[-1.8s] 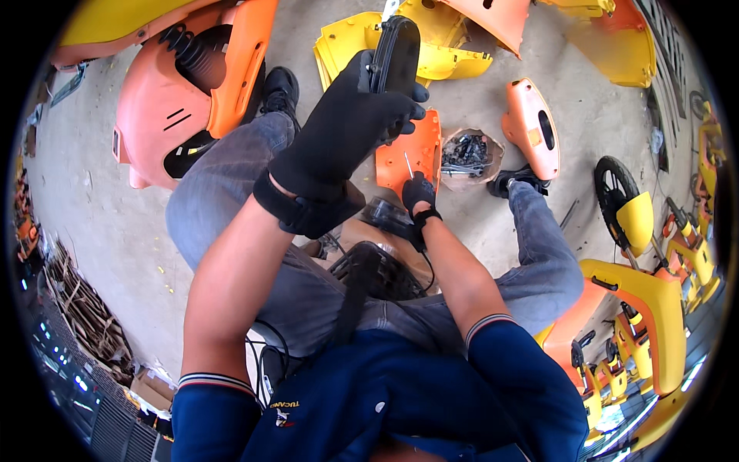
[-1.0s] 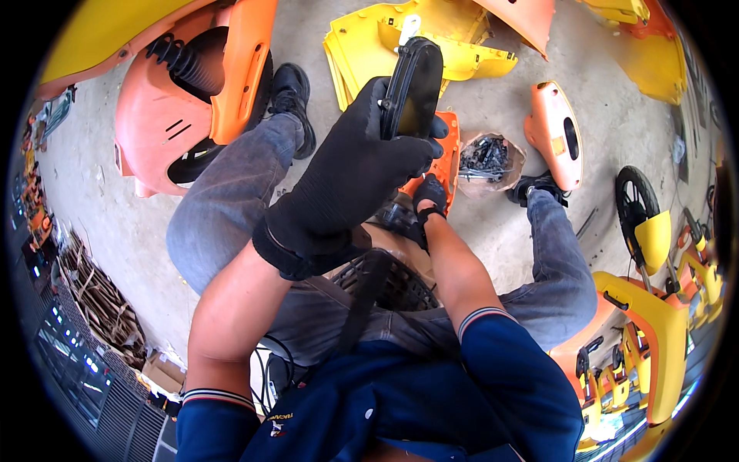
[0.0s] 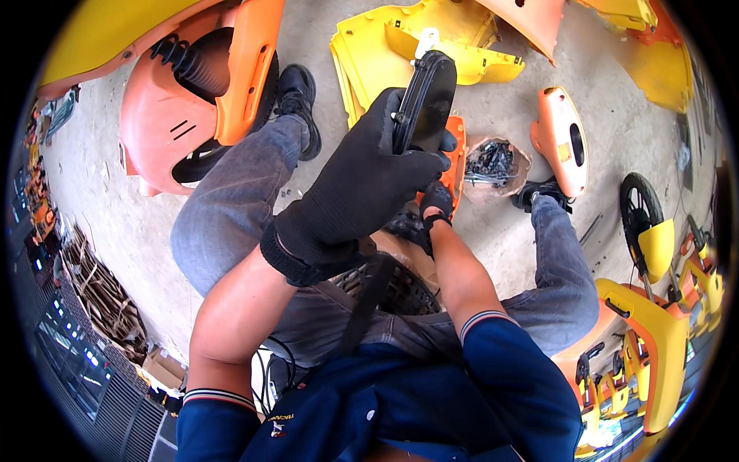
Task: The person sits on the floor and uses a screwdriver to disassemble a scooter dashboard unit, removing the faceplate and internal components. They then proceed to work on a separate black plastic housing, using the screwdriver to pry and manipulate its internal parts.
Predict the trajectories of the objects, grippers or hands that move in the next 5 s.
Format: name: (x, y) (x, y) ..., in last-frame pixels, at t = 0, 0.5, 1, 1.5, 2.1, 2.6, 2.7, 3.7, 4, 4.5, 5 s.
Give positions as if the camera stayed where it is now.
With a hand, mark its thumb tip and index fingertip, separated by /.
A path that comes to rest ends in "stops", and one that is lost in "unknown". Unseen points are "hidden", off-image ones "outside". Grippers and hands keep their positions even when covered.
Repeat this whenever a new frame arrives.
black plastic dashboard housing with metal tab: (425, 104) (428, 107) (429, 108) (434, 109) (435, 101) (468, 130) (471, 143) (456, 177) (457, 174) (458, 176) (464, 181)
yellow and black screwdriver: hidden (427, 191) hidden hidden (473, 140) (544, 201) (533, 200) (481, 188) (485, 184) (500, 193) (515, 191)
left hand: (435, 163)/(433, 120) (437, 163)/(439, 119) (435, 164)/(439, 115) (440, 166)/(437, 124) (444, 150)/(451, 105) (464, 189)/(477, 145) (464, 198)/(481, 162) (438, 206)/(474, 171) (438, 205)/(465, 165) (444, 206)/(462, 168) (438, 214)/(477, 181)
right hand: (431, 190)/(431, 188) (423, 196)/(426, 194) (429, 197)/(429, 198) (427, 193)/(429, 194) (454, 137)/(457, 140) (510, 189)/(504, 167) (498, 188)/(500, 160) (468, 197)/(472, 168) (470, 194)/(477, 171) (476, 199)/(484, 181) (480, 200)/(489, 188)

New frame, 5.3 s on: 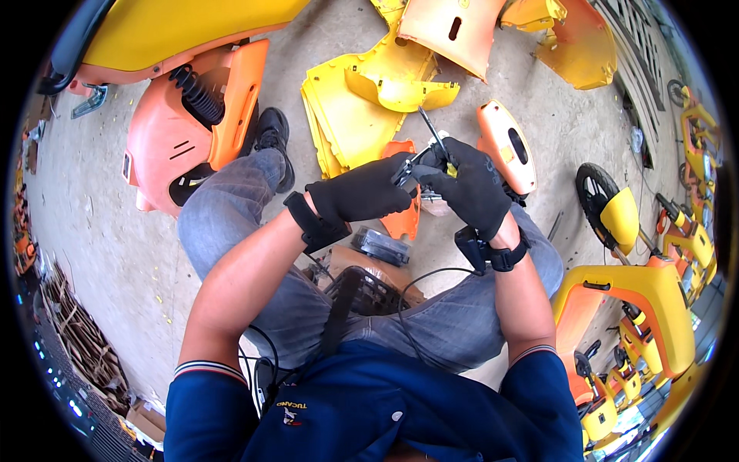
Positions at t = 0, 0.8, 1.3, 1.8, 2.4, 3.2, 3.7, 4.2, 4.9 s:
black plastic dashboard housing with metal tab: (411, 169) (401, 126) (384, 105) (370, 93) (371, 93) (370, 95) stops
yellow and black screwdriver: (449, 165) (488, 148) (460, 109) (458, 122) (451, 131) (449, 132) (449, 133) (445, 134) (442, 146)
left hand: (405, 204)/(425, 177) (413, 154)/(412, 140) (396, 133)/(394, 111) (382, 123)/(379, 99) (383, 124)/(381, 96) (379, 128)/(376, 78) (376, 133)/(376, 84) (371, 130)/(376, 78) (370, 131)/(373, 82)
right hand: (421, 174)/(427, 167) (488, 131)/(479, 115) (466, 150)/(469, 116) (496, 154)/(495, 132) (489, 159)/(489, 138) (488, 164)/(492, 139) (487, 162)/(493, 142) (477, 169)/(483, 146) (465, 174)/(467, 157)

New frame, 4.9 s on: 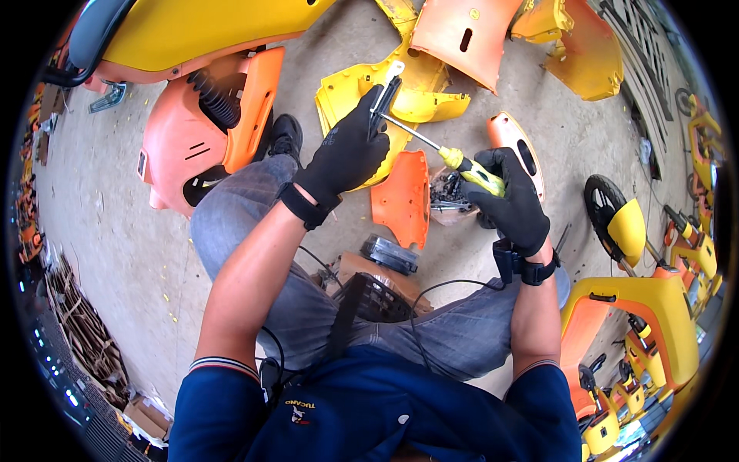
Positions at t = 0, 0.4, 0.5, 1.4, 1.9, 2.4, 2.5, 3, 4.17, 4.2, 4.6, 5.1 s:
yellow and black screwdriver: (450, 156) (450, 157) (450, 156) (451, 171) (451, 168) (453, 161) (448, 174) (452, 162) (448, 166) (448, 164) (452, 172) (454, 166)
right hand: (472, 183)/(475, 167) (467, 188)/(472, 171) (468, 186)/(473, 168) (468, 195)/(464, 186) (468, 189)/(464, 180) (469, 188)/(470, 174) (466, 194)/(461, 190) (468, 184)/(470, 166) (456, 193)/(460, 179) (457, 192)/(462, 173) (462, 194)/(462, 182) (462, 192)/(468, 165)

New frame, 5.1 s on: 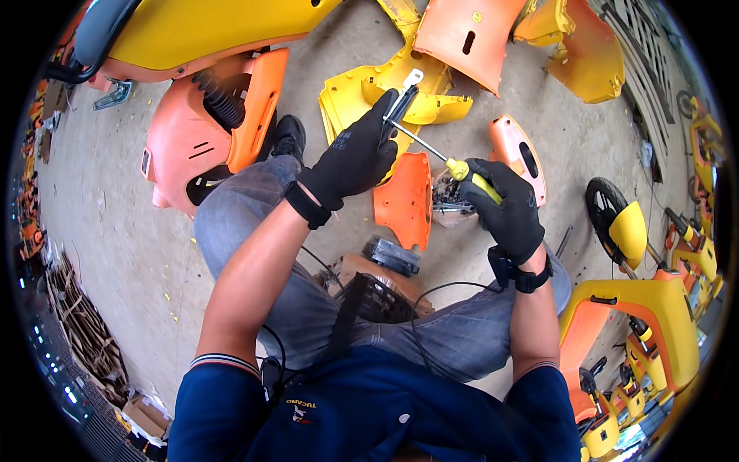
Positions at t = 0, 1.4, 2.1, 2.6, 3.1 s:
black plastic dashboard housing with metal tab: (397, 112) (380, 96) (383, 100) (385, 110) (385, 111)
yellow and black screwdriver: (456, 167) (456, 161) (406, 222) stops
left hand: (383, 143)/(395, 98) (391, 120)/(393, 110) (399, 119)/(399, 114) (399, 129)/(398, 123) (399, 128)/(398, 124)
right hand: (464, 193)/(470, 166) (456, 168)/(451, 159) (405, 225)/(411, 222) (405, 228)/(409, 227) (406, 228)/(407, 226)

